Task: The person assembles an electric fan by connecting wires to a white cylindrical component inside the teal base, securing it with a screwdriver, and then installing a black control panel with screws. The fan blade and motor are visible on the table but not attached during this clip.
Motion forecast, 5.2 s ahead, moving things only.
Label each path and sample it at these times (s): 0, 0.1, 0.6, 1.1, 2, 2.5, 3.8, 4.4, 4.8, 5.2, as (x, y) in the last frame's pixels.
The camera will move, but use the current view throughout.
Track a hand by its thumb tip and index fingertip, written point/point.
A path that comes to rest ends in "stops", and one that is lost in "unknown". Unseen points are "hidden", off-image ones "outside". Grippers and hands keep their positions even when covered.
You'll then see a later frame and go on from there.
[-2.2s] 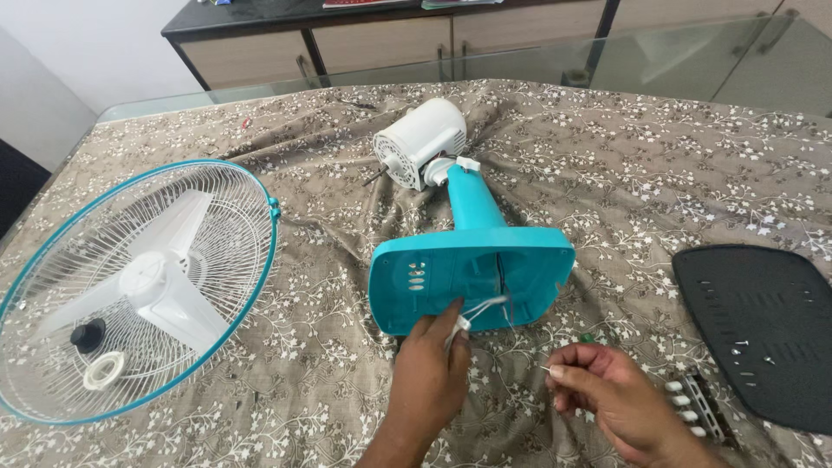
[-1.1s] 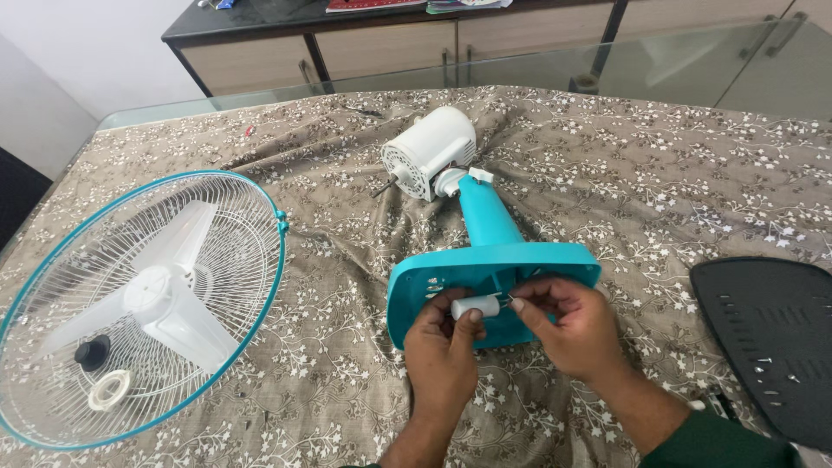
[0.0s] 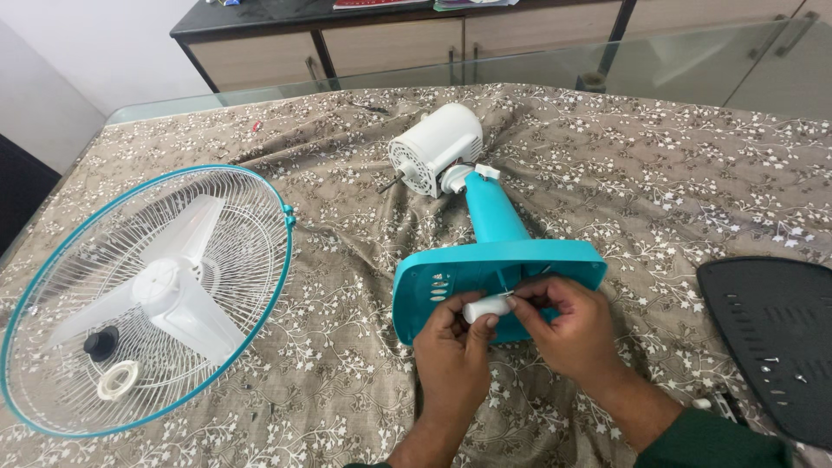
green-handled screwdriver: hidden hidden hidden hidden (619, 374) (613, 342) (557, 332) (555, 332) (543, 334) (548, 351)
left hand: (494, 313)/(480, 297) (494, 312)/(479, 298) (490, 305)/(476, 292) (484, 303)/(475, 291) (484, 303)/(476, 292) (484, 300)/(476, 288) (490, 303)/(478, 293) stops
right hand: (514, 301)/(522, 295) (514, 302)/(522, 295) (513, 297)/(517, 280) (520, 309)/(522, 282) (624, 390)/(637, 378) (624, 338)/(621, 305) (572, 351)/(564, 327) (569, 351)/(559, 329) (540, 347)/(554, 344) (553, 337)/(535, 351)

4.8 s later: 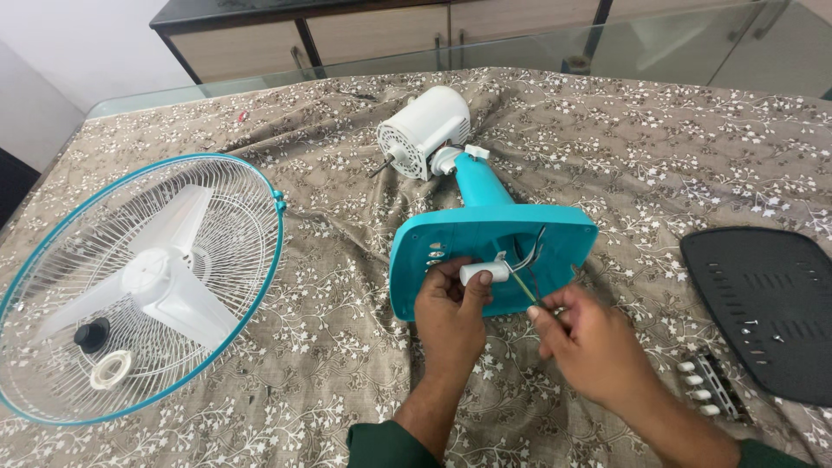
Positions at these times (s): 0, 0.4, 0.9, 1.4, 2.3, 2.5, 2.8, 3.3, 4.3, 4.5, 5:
green-handled screwdriver: (534, 299) (539, 314) (531, 305) (530, 303) (535, 312) (534, 312) (532, 307) (528, 303) (531, 317) (530, 317) (537, 308)
right hand: (532, 312)/(545, 310) (544, 302)/(527, 317) (538, 313)/(528, 320) (527, 311)/(529, 317) (537, 295)/(526, 316) (538, 296)/(524, 317) (535, 292)/(521, 313) (534, 288)/(518, 310) (523, 310)/(517, 305) (519, 309)/(515, 306) (544, 286)/(513, 295)

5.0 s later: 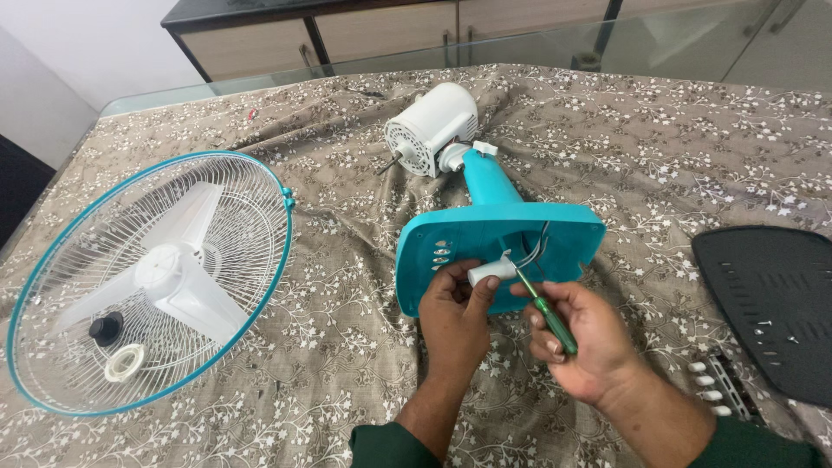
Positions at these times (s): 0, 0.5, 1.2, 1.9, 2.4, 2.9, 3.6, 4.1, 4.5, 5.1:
green-handled screwdriver: (543, 308) (525, 314) (540, 311) (554, 310) (553, 314) (549, 308) (549, 298) (543, 286) (527, 273) (529, 300)
left hand: (493, 278)/(480, 267) (496, 279)/(481, 268) (502, 281)/(486, 260) (505, 285)/(505, 246) (506, 283)/(507, 245) (505, 286)/(503, 247) (508, 287)/(502, 250) (508, 288)/(502, 252) (510, 288)/(503, 252) (504, 291)/(503, 248)
right hand: (551, 286)/(519, 294) (534, 297)/(512, 295) (521, 295)/(516, 288) (562, 288)/(524, 290) (555, 319)/(544, 300) (552, 294)/(536, 295) (538, 300)/(543, 288) (537, 293)/(543, 280) (536, 287)/(539, 275) (540, 293)/(520, 305)

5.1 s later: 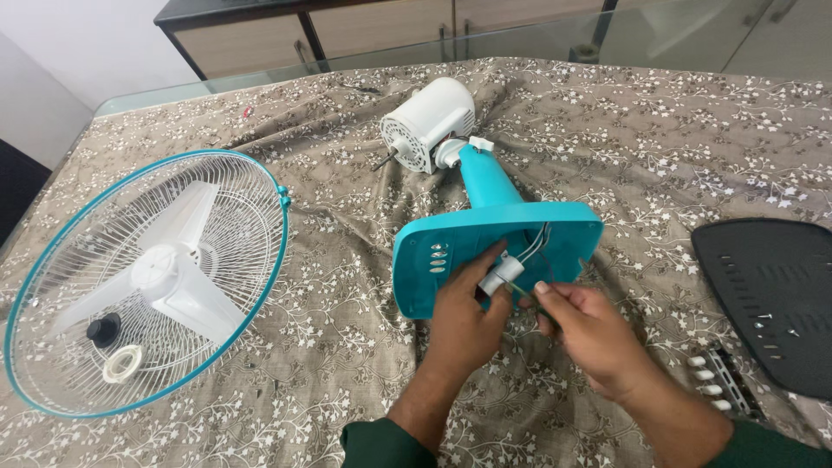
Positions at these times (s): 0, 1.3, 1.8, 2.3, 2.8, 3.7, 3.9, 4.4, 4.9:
white cylindrical capacitor: (502, 274) (503, 274) (503, 274) (508, 275) (500, 270) (520, 320) (524, 320) (530, 329) (524, 319)
green-handled screwdriver: (529, 295) (524, 316) (537, 313) (550, 302) (557, 316) (579, 318) (573, 322) (570, 326) (566, 333)
left hand: (503, 287)/(501, 243) (510, 288)/(503, 244) (512, 290)/(507, 247) (514, 288)/(509, 249) (509, 274)/(510, 253) (528, 320)/(526, 305) (527, 323)/(531, 307) (543, 341)/(536, 308) (530, 330)/(530, 322)
right hand: (540, 289)/(520, 301) (540, 314)/(512, 305) (523, 309)/(527, 296) (544, 274)/(531, 298) (551, 294)/(538, 315) (547, 329)/(545, 313) (542, 328)/(546, 320) (550, 329)/(566, 328) (549, 335)/(563, 332)

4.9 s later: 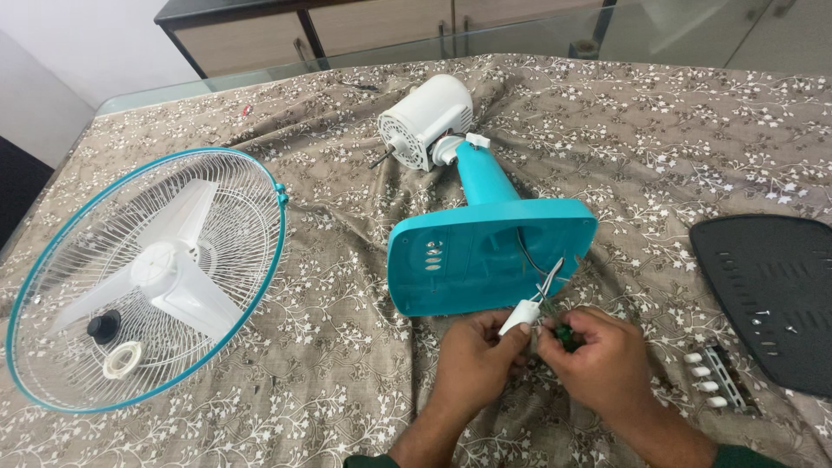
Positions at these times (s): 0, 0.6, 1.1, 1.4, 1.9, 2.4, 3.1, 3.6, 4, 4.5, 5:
white cylindrical capacitor: (520, 317) (494, 268) (495, 284) (502, 284) (508, 296) (514, 273) (494, 262) (495, 260) (496, 259) (499, 257) (507, 259)
green-handled screwdriver: (562, 331) (558, 324) (541, 287) (539, 280) (551, 289) (557, 288) (522, 258) (520, 255) (529, 256) (539, 259) (537, 266)
left hand: (525, 328)/(526, 321) (491, 282)/(486, 262) (511, 297)/(482, 253) (510, 289)/(493, 267) (501, 295)/(471, 256) (509, 275)/(482, 252) (494, 270)/(474, 252) (494, 269)/(473, 248) (494, 268)/(472, 244) (499, 267)/(492, 236) (503, 268)/(492, 238)
right hand: (544, 333)/(559, 331) (545, 339)/(550, 332) (530, 304)/(522, 298) (528, 297)/(519, 289) (543, 306)/(534, 299) (543, 305)/(540, 294) (503, 268)/(506, 270) (499, 263)/(492, 267) (504, 261)/(501, 273) (506, 260)/(512, 269) (540, 268)/(528, 275)

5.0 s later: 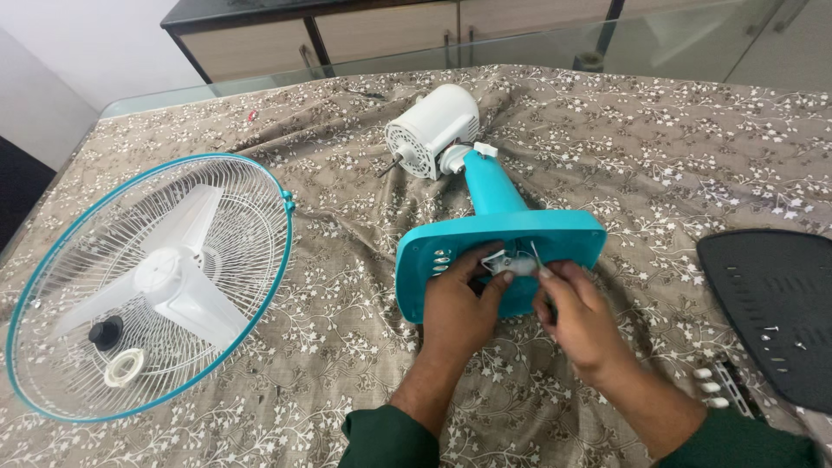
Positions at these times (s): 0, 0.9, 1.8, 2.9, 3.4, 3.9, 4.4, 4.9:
green-handled screwdriver: (542, 273) (542, 296) (537, 317) (533, 315) stops
right hand: (545, 275)/(533, 282) (534, 302)/(539, 291) (539, 301)/(523, 306) (527, 298)/(525, 303) (529, 296)/(514, 309) (533, 290)/(517, 310) (532, 290)/(516, 308) (527, 298)/(518, 312)

